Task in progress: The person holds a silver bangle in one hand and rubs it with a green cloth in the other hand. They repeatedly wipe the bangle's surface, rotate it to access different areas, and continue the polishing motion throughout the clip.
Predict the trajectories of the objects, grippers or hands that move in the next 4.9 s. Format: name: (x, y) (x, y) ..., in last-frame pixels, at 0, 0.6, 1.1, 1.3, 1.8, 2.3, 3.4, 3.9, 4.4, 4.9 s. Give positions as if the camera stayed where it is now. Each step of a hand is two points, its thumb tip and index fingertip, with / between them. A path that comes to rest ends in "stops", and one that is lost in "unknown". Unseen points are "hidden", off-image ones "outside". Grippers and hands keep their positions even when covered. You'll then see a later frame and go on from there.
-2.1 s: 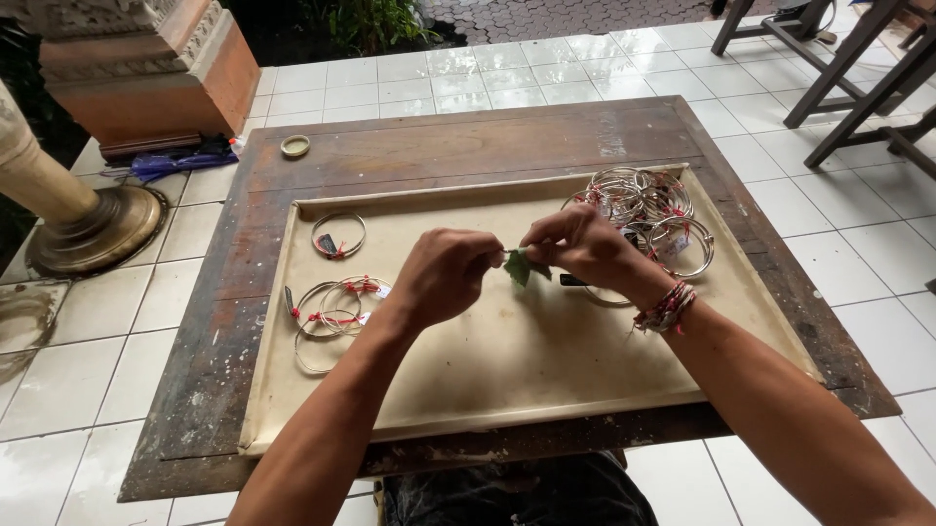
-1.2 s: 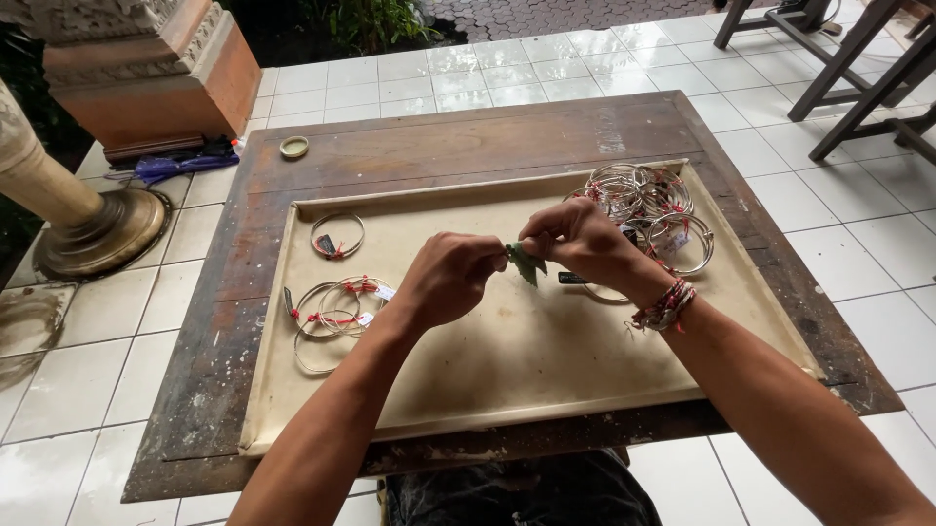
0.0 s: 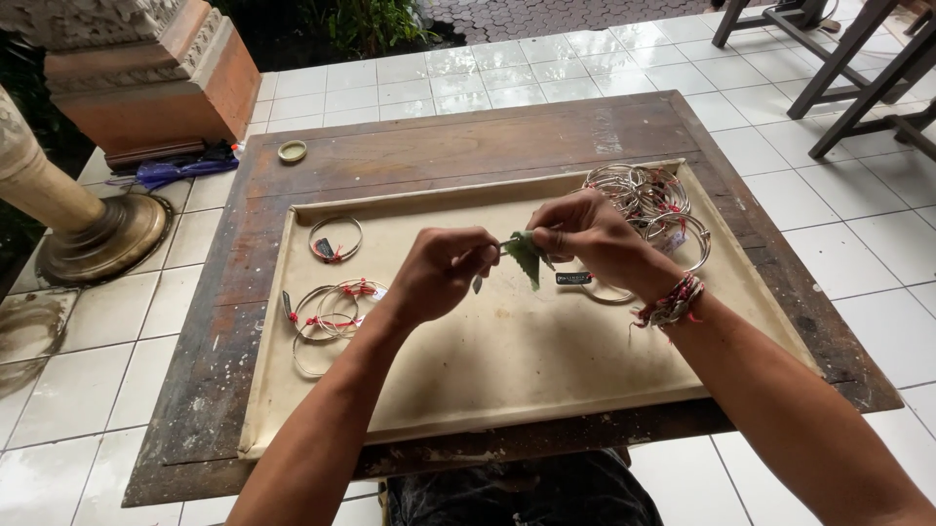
green polishing cloth: (525, 254) (523, 265) (522, 269) (522, 269) (522, 267) (530, 251) (529, 252) (521, 261) (526, 273) (521, 275)
right hand: (525, 232)/(521, 242) (514, 248)/(510, 257) (511, 254)/(506, 261) (513, 256)/(509, 261) (515, 252)/(512, 260) (523, 235)/(522, 247) (524, 238)/(520, 249) (515, 244)/(516, 255) (509, 257)/(507, 266) (506, 262)/(504, 270)

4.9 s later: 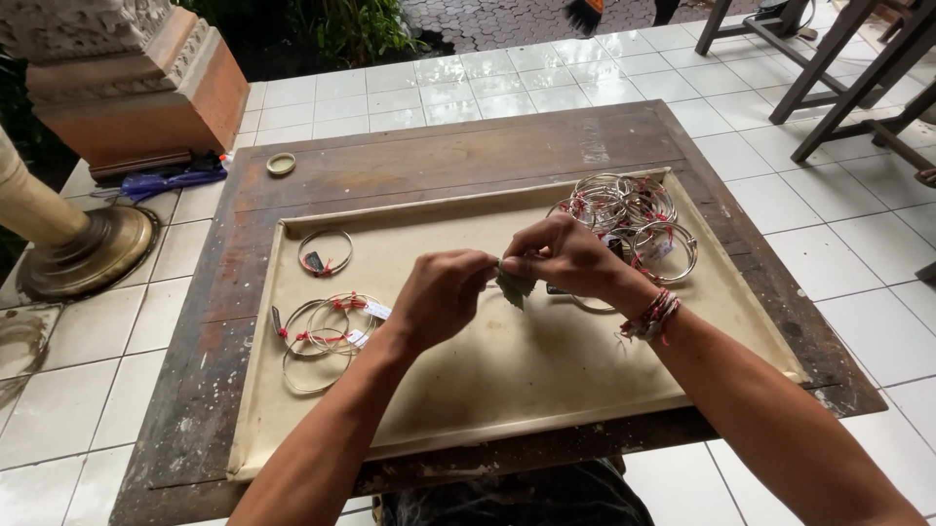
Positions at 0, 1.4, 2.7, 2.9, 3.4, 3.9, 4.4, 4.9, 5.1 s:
silver bangle with tag: (494, 272) (499, 272) (500, 247) (502, 269) (499, 249) (497, 251) (499, 250) (489, 253) (497, 267)
green polishing cloth: (513, 285) (484, 245) (504, 238) (488, 247) (503, 237) (498, 234) (500, 233) (518, 259) (518, 286)
left hand: (486, 270)/(498, 277) (492, 258)/(500, 276) (496, 266)/(507, 272) (496, 267)/(501, 289) (491, 261)/(499, 262) (491, 262)/(501, 270) (490, 261)/(500, 266) (470, 246)/(485, 244) (488, 267)/(504, 270)
right hand: (498, 272)/(497, 280) (494, 241)/(488, 242) (517, 226)/(507, 224) (504, 242)/(492, 239) (512, 226)/(503, 224) (512, 222)/(505, 222) (515, 220)/(508, 221) (525, 245)/(518, 256) (507, 270)/(509, 279)

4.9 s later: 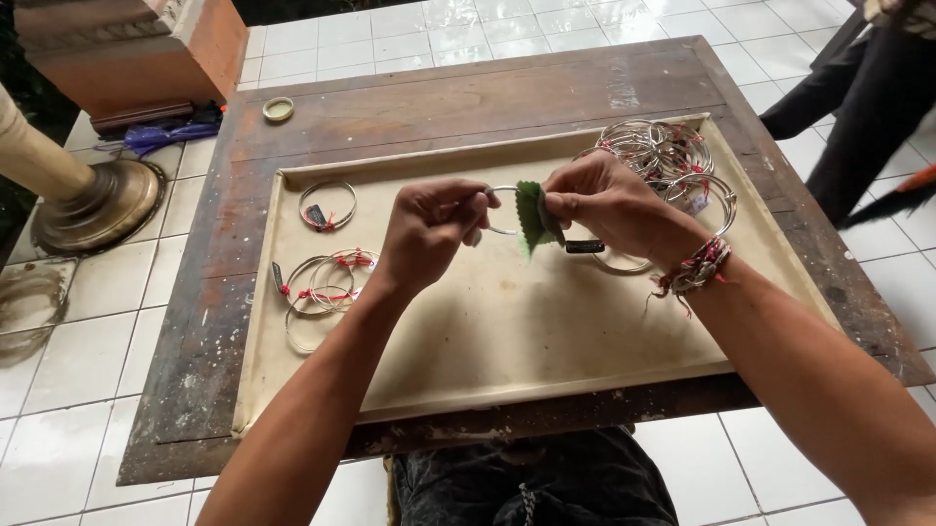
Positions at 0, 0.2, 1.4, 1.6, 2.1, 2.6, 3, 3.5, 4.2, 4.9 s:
green polishing cloth: (535, 216) (535, 246) (535, 221) (529, 239) (534, 215) (531, 224) (530, 244) (528, 246) (526, 228) (533, 241)
left hand: (482, 202)/(499, 199) (502, 225)/(519, 228) (498, 217)/(514, 211) (502, 228)/(516, 224) (488, 213)/(502, 212) (493, 216)/(509, 219) (500, 231)/(512, 241) (499, 231)/(512, 243) (491, 215)/(508, 218) (507, 225)/(523, 226)
right hand: (543, 200)/(535, 213) (524, 228)/(525, 239) (528, 214)/(520, 216) (518, 226)/(512, 229) (533, 210)/(525, 212) (529, 214)/(521, 216) (519, 230)/(519, 237) (517, 228)/(518, 237) (520, 222)/(513, 228) (522, 229)/(517, 240)

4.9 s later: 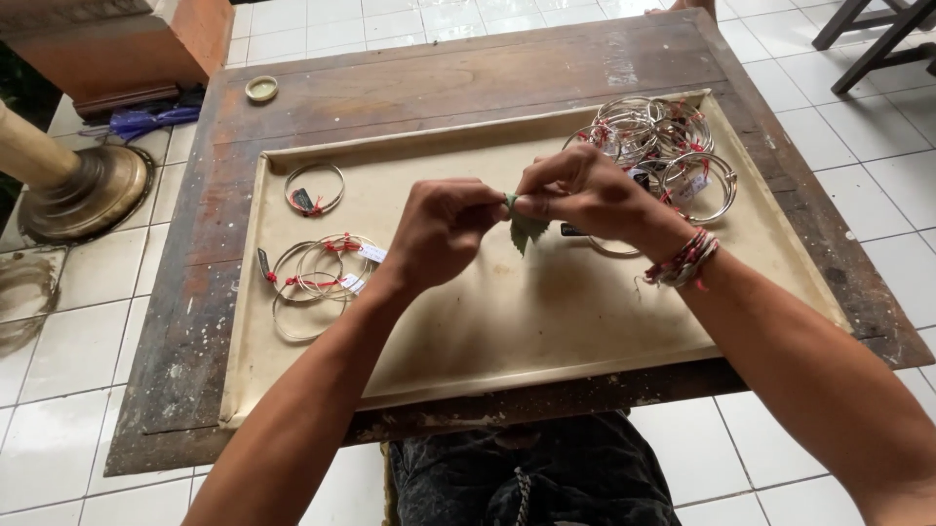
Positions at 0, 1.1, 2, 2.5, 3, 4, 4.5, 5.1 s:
silver bangle with tag: (506, 205) (500, 186) (509, 198) (511, 203) (509, 204) (505, 204) (505, 198) (499, 181)
green polishing cloth: (525, 224) (534, 200) (534, 209) (539, 217) (538, 221) (534, 214) (533, 207) (529, 184)
left hand: (499, 208)/(515, 209) (493, 197)/(501, 203) (509, 207)/(514, 216) (512, 213)/(519, 217) (510, 213)/(517, 224) (507, 207)/(513, 217) (500, 201)/(506, 212) (496, 183)/(505, 192)
right hand: (514, 211)/(509, 223) (518, 186)/(511, 201) (514, 196)/(517, 213) (517, 209)/(515, 220) (518, 215)/(512, 223) (513, 203)/(506, 212) (521, 195)/(510, 203) (527, 169)/(531, 191)

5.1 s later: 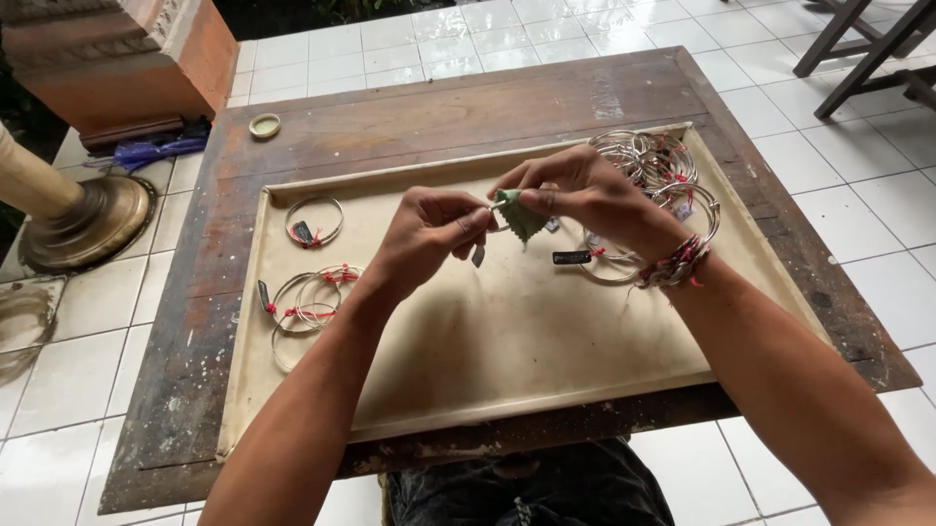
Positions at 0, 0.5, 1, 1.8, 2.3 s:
silver bangle with tag: (493, 212) (502, 220) (503, 236) (495, 220) (499, 223)
green polishing cloth: (521, 215) (525, 227) (527, 251) (525, 228) (524, 236)
left hand: (490, 214)/(499, 222) (497, 226)/(503, 231) (501, 244)/(507, 250) (491, 219)/(496, 232) (501, 230)/(501, 239)
right hand: (519, 201)/(523, 222) (516, 209)/(517, 230) (504, 244)/(504, 257) (523, 216)/(516, 223) (507, 227)/(507, 239)

